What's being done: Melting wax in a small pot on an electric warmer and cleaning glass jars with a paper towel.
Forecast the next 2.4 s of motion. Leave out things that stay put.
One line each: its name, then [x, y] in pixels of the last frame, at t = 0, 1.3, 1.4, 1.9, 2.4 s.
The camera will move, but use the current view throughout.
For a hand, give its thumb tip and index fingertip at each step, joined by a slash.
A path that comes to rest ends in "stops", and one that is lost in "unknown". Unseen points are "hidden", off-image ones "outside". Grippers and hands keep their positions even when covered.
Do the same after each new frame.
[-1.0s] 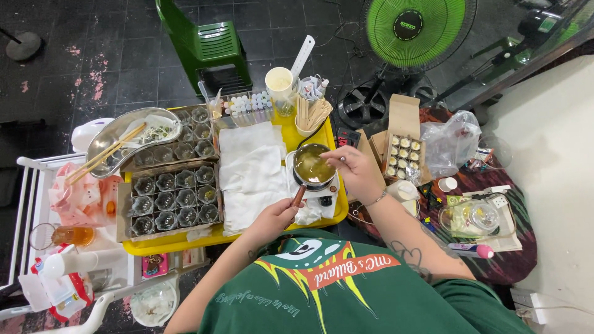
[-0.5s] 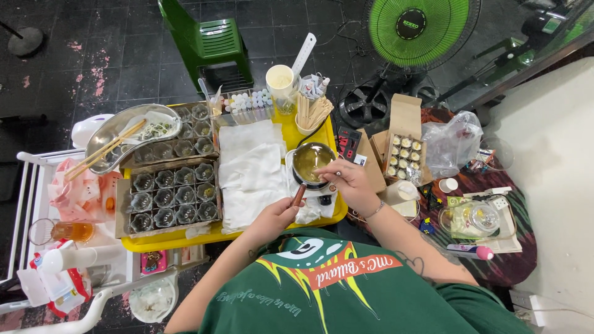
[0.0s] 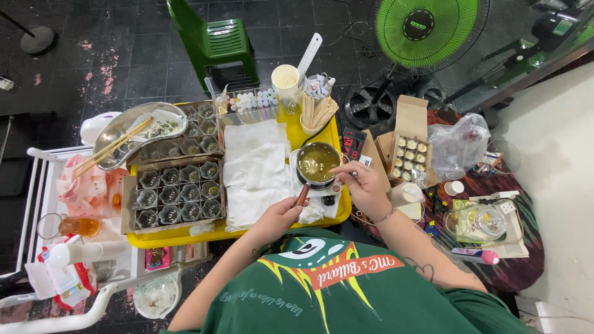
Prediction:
wooden stirring stick: [329, 173] [331, 163] [325, 167] [327, 160] [314, 164]
right hand: [341, 175]/[335, 173] [343, 163]/[338, 161] [339, 169]/[333, 166] [338, 160]/[334, 157] [326, 165]/[320, 164]

